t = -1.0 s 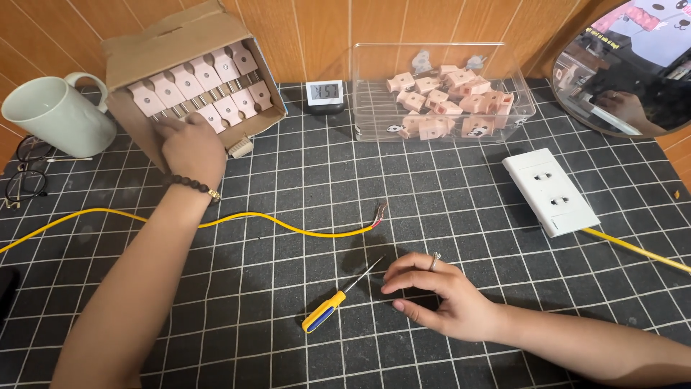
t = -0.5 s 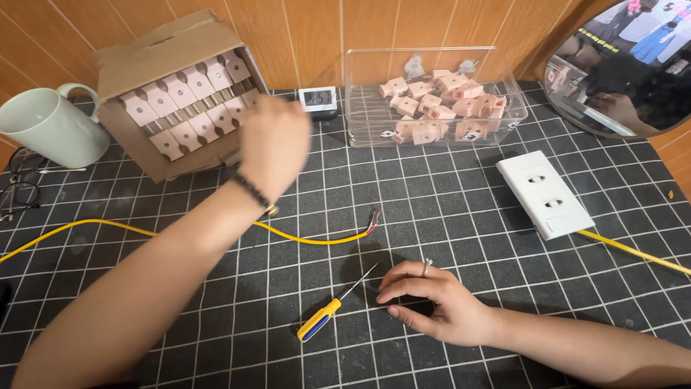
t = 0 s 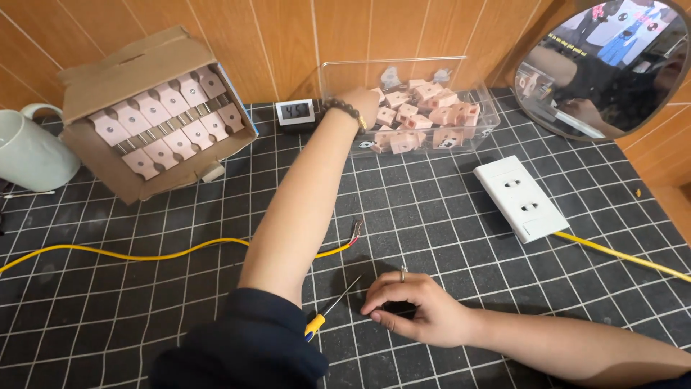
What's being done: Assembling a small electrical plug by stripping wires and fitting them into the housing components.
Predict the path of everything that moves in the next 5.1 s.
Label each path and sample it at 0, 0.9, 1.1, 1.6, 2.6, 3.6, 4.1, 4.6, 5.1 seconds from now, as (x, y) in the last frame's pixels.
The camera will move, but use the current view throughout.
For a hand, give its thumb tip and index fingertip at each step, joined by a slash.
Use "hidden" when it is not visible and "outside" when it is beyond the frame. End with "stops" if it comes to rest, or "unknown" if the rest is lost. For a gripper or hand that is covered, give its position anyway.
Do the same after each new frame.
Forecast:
pink electrical plug: (377, 95) (397, 155) (355, 305) (391, 254) (405, 216) (401, 239) (386, 237) (385, 234) (399, 222)
yellow and blue screwdriver: (320, 319) (320, 319) (320, 319) (320, 319) (298, 240) (331, 266) (320, 267) (324, 263) (330, 246)
left hand: (366, 110)/(373, 113) (382, 143)/(378, 152) (370, 270)/(361, 282) (328, 285)/(317, 284) (288, 233)/(307, 225) (317, 275)/(327, 265) (319, 274)/(328, 269) (324, 273)/(323, 250) (319, 261)/(331, 236)
right hand: (371, 317)/(362, 315) (381, 284)/(363, 274) (394, 271)/(363, 259) (401, 250)/(376, 260) (425, 217)/(392, 205) (394, 259)/(392, 231) (409, 239)/(379, 228) (395, 247)/(379, 223) (400, 237)/(399, 203)

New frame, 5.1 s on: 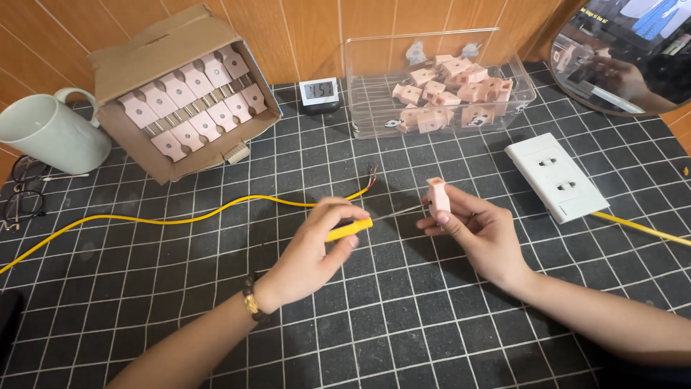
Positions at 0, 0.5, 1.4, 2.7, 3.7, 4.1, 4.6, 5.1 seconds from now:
pink electrical plug: (438, 199) (438, 207) (432, 211) (428, 215) stops
yellow and blue screwdriver: (365, 224) (363, 234) (359, 235) (355, 237) stops
left hand: (354, 239)/(366, 214) (358, 251)/(360, 210) (347, 244)/(362, 220) (340, 233)/(353, 221) (349, 240)/(359, 219) (348, 242)/(361, 226) (345, 235)/(355, 219) (342, 230)/(350, 226)
right hand: (436, 216)/(435, 181) (438, 225)/(435, 189) (429, 232)/(428, 196) (423, 235)/(420, 205) stops

